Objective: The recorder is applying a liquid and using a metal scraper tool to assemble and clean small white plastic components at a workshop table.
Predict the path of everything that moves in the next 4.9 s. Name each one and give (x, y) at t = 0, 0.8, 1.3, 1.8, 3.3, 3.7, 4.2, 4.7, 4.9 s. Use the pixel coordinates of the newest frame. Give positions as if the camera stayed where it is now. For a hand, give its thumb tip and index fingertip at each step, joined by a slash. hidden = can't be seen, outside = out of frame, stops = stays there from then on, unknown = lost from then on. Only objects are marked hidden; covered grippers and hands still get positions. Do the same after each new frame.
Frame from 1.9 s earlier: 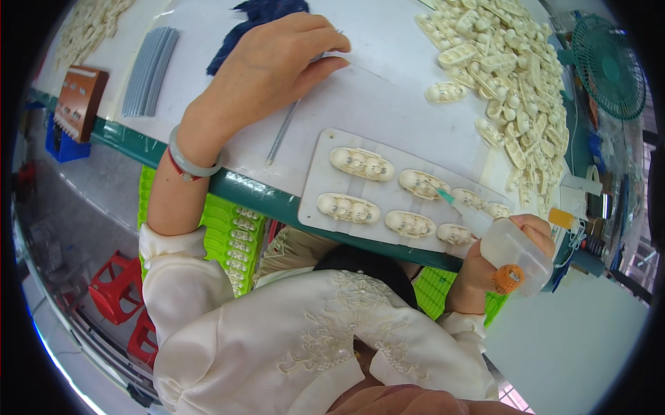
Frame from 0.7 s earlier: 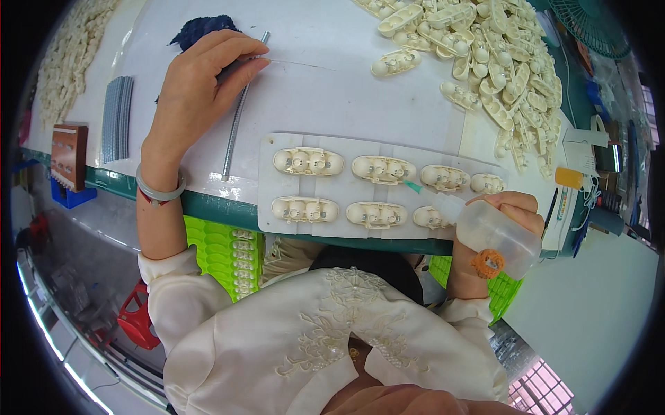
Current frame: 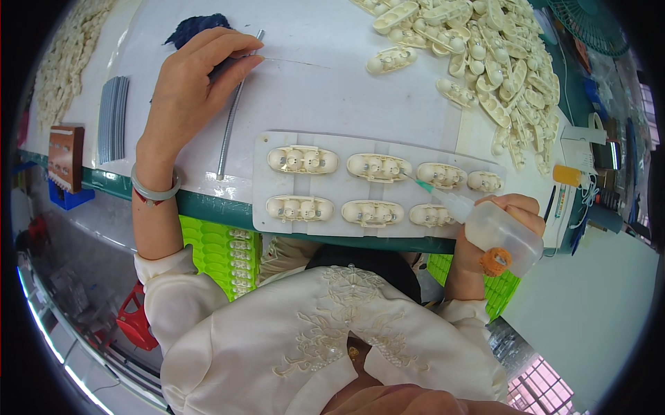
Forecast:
clear squeeze bottle with green needle tip: (498, 234) (525, 240) (513, 237) (519, 240) (535, 246) (474, 272) (408, 270) (449, 273) (431, 269)
left hand: (254, 63)/(255, 46) (213, 30)/(226, 12) (193, 24)/(208, 19) (191, 18)/(171, 61) (173, 24)/(168, 19) (194, 11)/(191, 8) (175, 8)/(174, 5) (178, 4)/(177, 1) (177, 10)/(177, 7)
right hand: (489, 235)/(506, 214) (533, 250)/(532, 217) (504, 215)/(516, 208) (518, 224)/(524, 216) (532, 247)/(538, 226) (461, 278)/(480, 255) (382, 271)/(415, 246) (430, 240)/(466, 256) (401, 248)/(443, 249)

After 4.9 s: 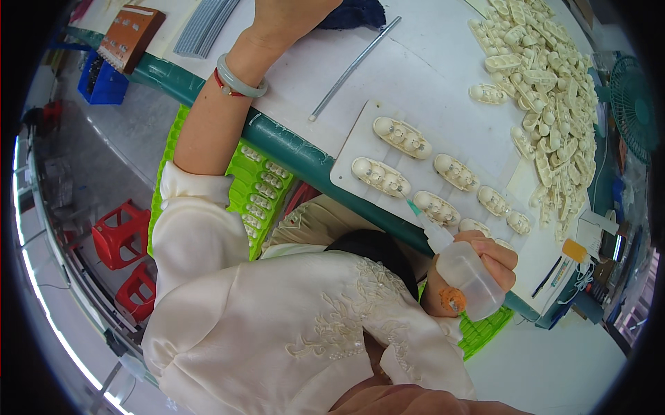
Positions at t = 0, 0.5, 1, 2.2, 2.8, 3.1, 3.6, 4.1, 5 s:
clear squeeze bottle with green needle tip: (468, 276) (492, 291) (491, 288) (516, 301) (518, 304) (521, 304) (526, 312) (527, 315) (537, 315)
right hand: (449, 250)/(483, 262) (486, 291)/(501, 274) (478, 262)/(501, 268) (504, 306)/(518, 288) (508, 314)/(523, 292) (505, 297)/(520, 286) (517, 322)/(526, 300) (514, 321)/(528, 302) (521, 346)/(545, 310)

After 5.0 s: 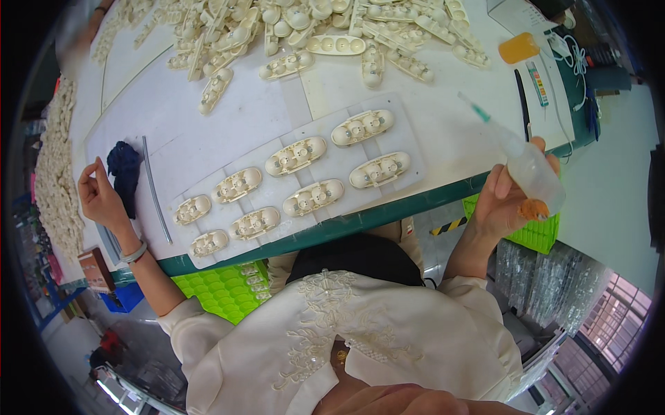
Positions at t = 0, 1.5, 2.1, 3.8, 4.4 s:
clear squeeze bottle with green needle tip: (533, 174) (524, 32) (469, 6) (478, 6) (478, 6)
thin ribbed metal rod: (152, 191) (152, 191) (152, 191) (148, 183) (231, 287)
left hand: (97, 161)/(96, 163) (157, 226)/(150, 221) (162, 222)/(151, 215) (160, 200)/(153, 187) (219, 292)/(209, 271)
right hand: (544, 234)/(545, 152) (495, 37)/(526, 14) (449, 22)/(483, 14) (470, 136)/(475, 95) (353, 211)/(337, 207)

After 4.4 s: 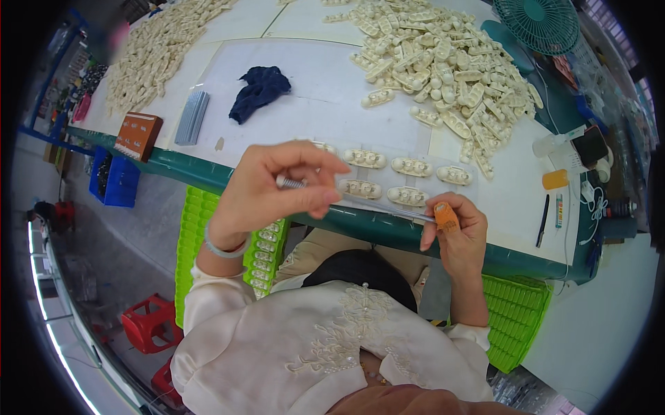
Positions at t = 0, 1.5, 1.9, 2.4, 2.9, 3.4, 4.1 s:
thin ribbed metal rod: (351, 201) (200, 173) (212, 162) (258, 121) (449, 121) (453, 133) (250, 168)
left hand: (333, 202)/(342, 182) (225, 157)/(224, 151) (239, 148)/(240, 141) (297, 134)/(296, 123) (457, 164)/(460, 155) (451, 167)/(455, 159) (263, 174)/(261, 167)
right hand: (438, 208)/(427, 204) (272, 103)/(258, 99) (290, 115)/(281, 99) (474, 152)/(473, 131) (456, 188)/(457, 171) (455, 187)/(456, 172) (466, 191)/(466, 172)

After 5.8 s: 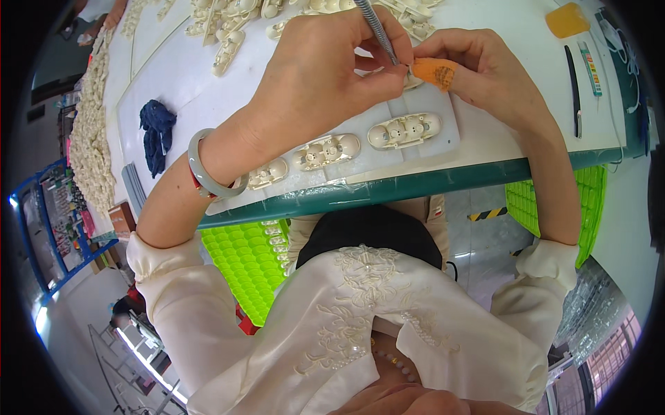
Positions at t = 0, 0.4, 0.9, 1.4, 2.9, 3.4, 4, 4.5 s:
thin ribbed metal rod: (374, 24) (370, 30) (351, 36) (335, 37) (261, 48) (261, 40) (269, 50) (278, 48)
left hand: (396, 75)/(400, 57) (389, 75)/(397, 65) (371, 41)/(361, 24) (387, 101)/(387, 84) (317, 94)/(312, 82) (315, 94)/(310, 83) (313, 96)/(310, 89) (312, 100)/(310, 90)
right hand: (424, 74)/(406, 62) (430, 70)/(416, 67) (413, 71)/(422, 69) (411, 66)/(419, 65) (409, 65)/(393, 63) (410, 67)/(391, 65) (400, 54)/(380, 44) (341, 89)/(351, 91)

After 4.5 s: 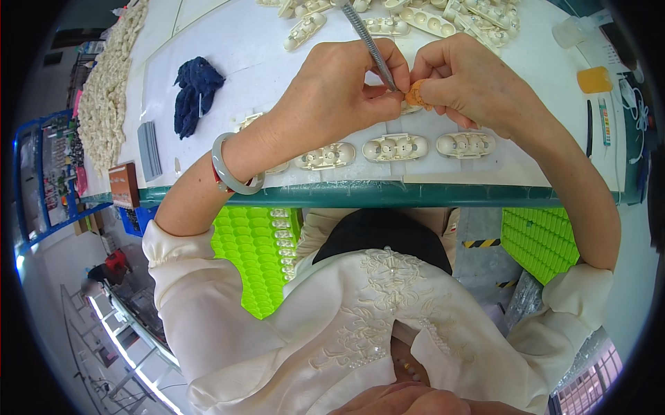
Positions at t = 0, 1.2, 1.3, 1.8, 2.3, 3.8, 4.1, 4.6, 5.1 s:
thin ribbed metal rod: (369, 41) (344, 50) (342, 52) (337, 52) (347, 53) (303, 59) (297, 68) (316, 53) (274, 67)
left hand: (388, 99)/(389, 89) (370, 99)/(370, 94) (369, 101)/(368, 96) (366, 102)/(365, 96) (367, 104)/(369, 99) (320, 107)/(320, 100) (320, 111)/(322, 100) (326, 106)/(325, 98) (308, 108)/(305, 100)
right hand: (420, 97)/(426, 101) (413, 98)/(421, 98) (415, 98)/(419, 98) (402, 97)/(394, 96) (404, 93)/(401, 97) (405, 94)/(405, 93) (346, 112)/(350, 108) (348, 98)/(356, 105) (347, 96)/(355, 105)

